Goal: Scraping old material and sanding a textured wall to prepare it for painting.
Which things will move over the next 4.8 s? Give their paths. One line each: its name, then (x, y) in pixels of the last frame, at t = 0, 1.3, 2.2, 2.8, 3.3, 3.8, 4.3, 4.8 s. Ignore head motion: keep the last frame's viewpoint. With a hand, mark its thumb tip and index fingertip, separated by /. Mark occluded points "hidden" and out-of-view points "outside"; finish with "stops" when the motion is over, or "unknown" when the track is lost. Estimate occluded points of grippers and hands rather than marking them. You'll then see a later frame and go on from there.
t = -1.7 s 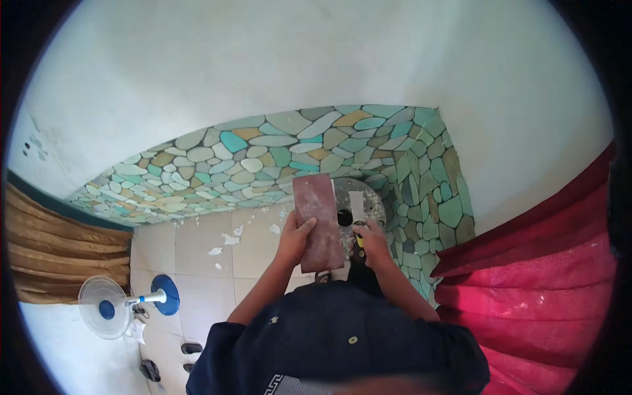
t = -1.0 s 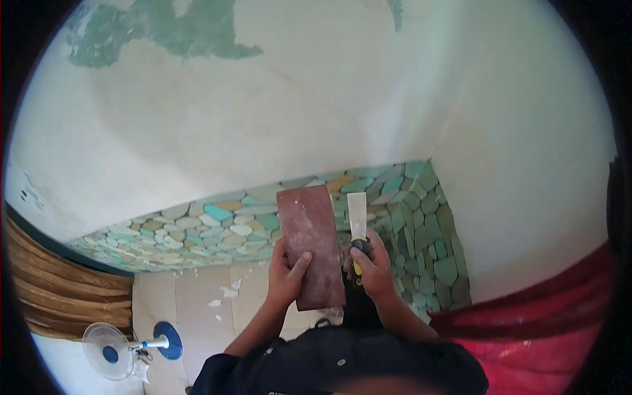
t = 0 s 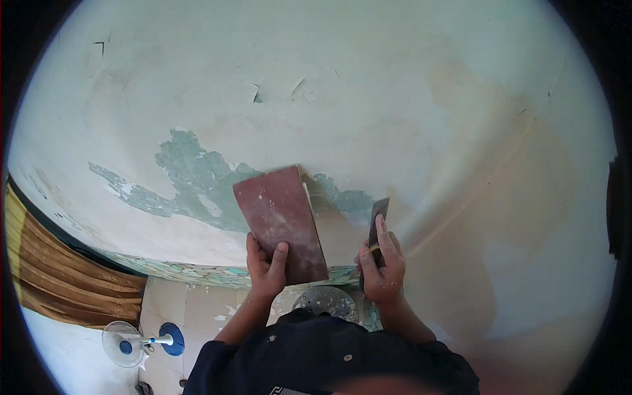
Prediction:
reddish-brown sandpaper sheet: (282, 223) (220, 139) (221, 149) (208, 140) (204, 139) (207, 140) (204, 145) (191, 143)
putty knife with black and yellow handle: (375, 239) (336, 135) (317, 152) (317, 160) (306, 149) (289, 124) (283, 137) (286, 162)
left hand: (284, 244)/(270, 227) (222, 166)/(196, 135) (225, 165)/(191, 137) (214, 164)/(183, 134) (209, 161)/(179, 133) (209, 162)/(181, 133) (207, 164)/(181, 134) (195, 164)/(166, 137)
right hand: (364, 249)/(377, 217) (330, 147)/(327, 102) (315, 162)/(304, 132) (310, 172)/(297, 149) (305, 149)/(286, 153) (286, 132)/(265, 133) (282, 138)/(264, 139) (287, 165)/(262, 155)

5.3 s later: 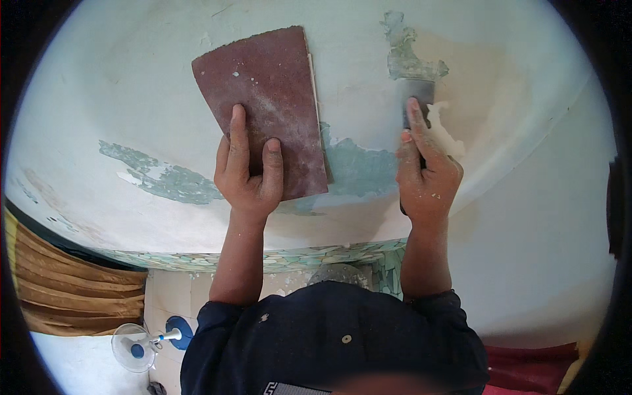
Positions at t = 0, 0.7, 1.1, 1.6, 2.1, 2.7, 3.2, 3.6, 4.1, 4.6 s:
putty knife with black and yellow handle: (414, 138) (389, 139) (385, 137) (379, 103) (375, 101) (354, 125) (394, 135) (396, 126) (395, 99) (377, 113)
left hand: (273, 137)/(237, 104) (273, 138)/(239, 103) (273, 139)/(240, 103) (273, 138)/(239, 104) (271, 141)/(238, 105) (263, 144)/(227, 110) stops
right hand: (408, 138)/(410, 106) (384, 129)/(380, 92) (380, 126)/(375, 88) (370, 101)/(363, 59) (361, 100)/(354, 57) (342, 113)/(336, 74) (389, 122)/(385, 78) (390, 121)/(385, 76) (385, 94)/(378, 48) (370, 99)/(361, 52)

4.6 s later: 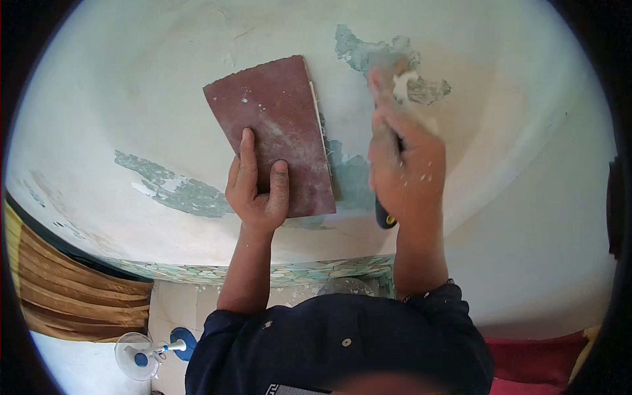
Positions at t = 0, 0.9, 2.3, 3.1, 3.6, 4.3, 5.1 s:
reddish-brown sandpaper sheet: (276, 135) (275, 137) (316, 127) (310, 124) (311, 125) (303, 128) (301, 130)
putty knife with black and yellow handle: (388, 131) (411, 180) (427, 150) (424, 141) (424, 144) (423, 137) (425, 156)
left hand: (281, 160)/(247, 128) (280, 163)/(245, 132) (315, 157)/(286, 117) (307, 151)/(277, 115) (306, 150)/(279, 114) (304, 153)/(273, 117) (299, 155)/(269, 122)
right hand: (381, 119)/(374, 74) (416, 191)/(447, 148) (414, 144)/(426, 109) (414, 132)/(423, 98) (411, 134)/(419, 97) (411, 118)/(416, 86) (412, 144)/(417, 114)

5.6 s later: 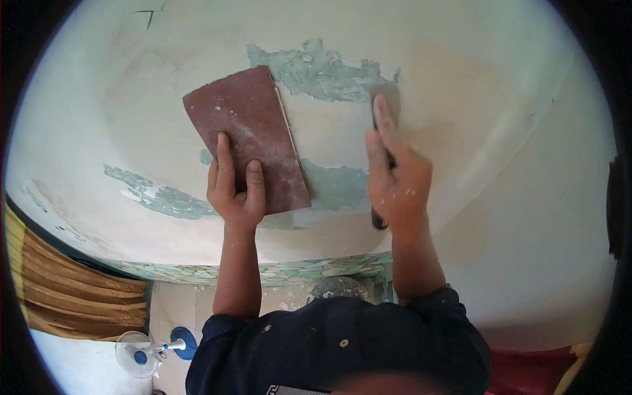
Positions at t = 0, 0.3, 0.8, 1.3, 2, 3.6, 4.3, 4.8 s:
reddish-brown sandpaper sheet: (250, 140) (249, 141) (263, 137) (265, 130) (269, 138) stops
putty knife with black and yellow handle: (384, 146) (385, 165) (402, 145) (406, 125) (399, 154) (393, 138) (395, 111) (398, 111)
left hand: (251, 161)/(220, 133) (252, 161)/(219, 134) (263, 161)/(229, 132) (267, 156)/(233, 128) (271, 161)/(240, 129) (271, 162)/(240, 135) stops
right hand: (372, 138)/(376, 105) (378, 153)/(380, 123) (389, 134)/(393, 102) (394, 120)/(395, 84) (385, 145)/(387, 108) (379, 134)/(381, 95) (377, 104)/(377, 71) (379, 102)/(380, 69)

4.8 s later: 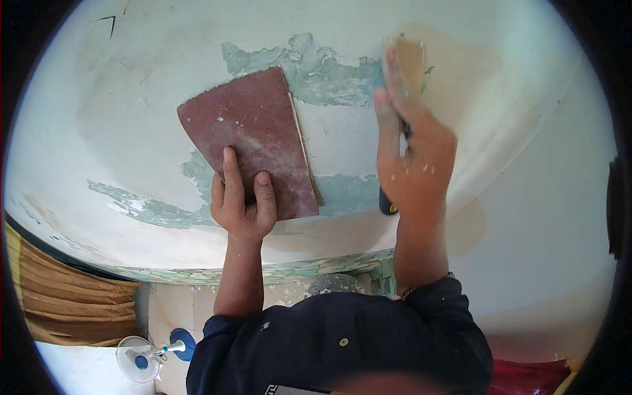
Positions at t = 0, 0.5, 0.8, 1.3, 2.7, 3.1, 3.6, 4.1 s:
reddish-brown sandpaper sheet: (254, 143) (255, 144) (255, 145) (254, 147) (255, 146) (253, 148) (270, 140) (270, 141)
putty knife with black and yellow handle: (400, 116) (398, 114) (383, 150) (372, 153) (387, 137) (423, 152) (432, 151) (410, 150)
left hand: (261, 173)/(227, 147) (263, 172)/(228, 146) (262, 173)/(229, 148) (262, 173)/(228, 149) (260, 172)/(226, 146) (260, 173)/(225, 145) (277, 167)/(241, 136) (276, 169)/(240, 140)
right hand: (379, 105)/(380, 68) (380, 104)/(377, 65) (368, 133)/(365, 97) (355, 137)/(350, 99) (376, 127)/(376, 79) (416, 159)/(427, 129) (419, 156)/(440, 133) (402, 172)/(418, 127)

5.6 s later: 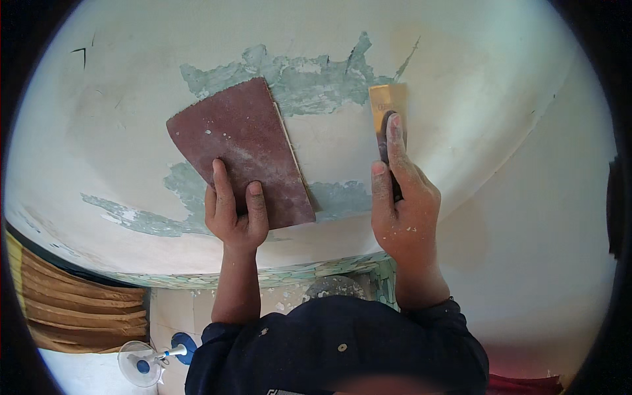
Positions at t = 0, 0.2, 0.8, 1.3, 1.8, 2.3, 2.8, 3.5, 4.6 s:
putty knife with black and yellow handle: (391, 146) (388, 139) (383, 133) (383, 135) (389, 127) (391, 124) (398, 121) (416, 132) (426, 94)
right hand: (386, 166)/(391, 121) (379, 160)/(382, 109) (375, 160)/(373, 106) (373, 156)/(372, 108) (383, 140)/(385, 91) (383, 136)/(388, 87) (385, 131)/(395, 84) (404, 132)/(411, 85) (412, 94)/(419, 44)

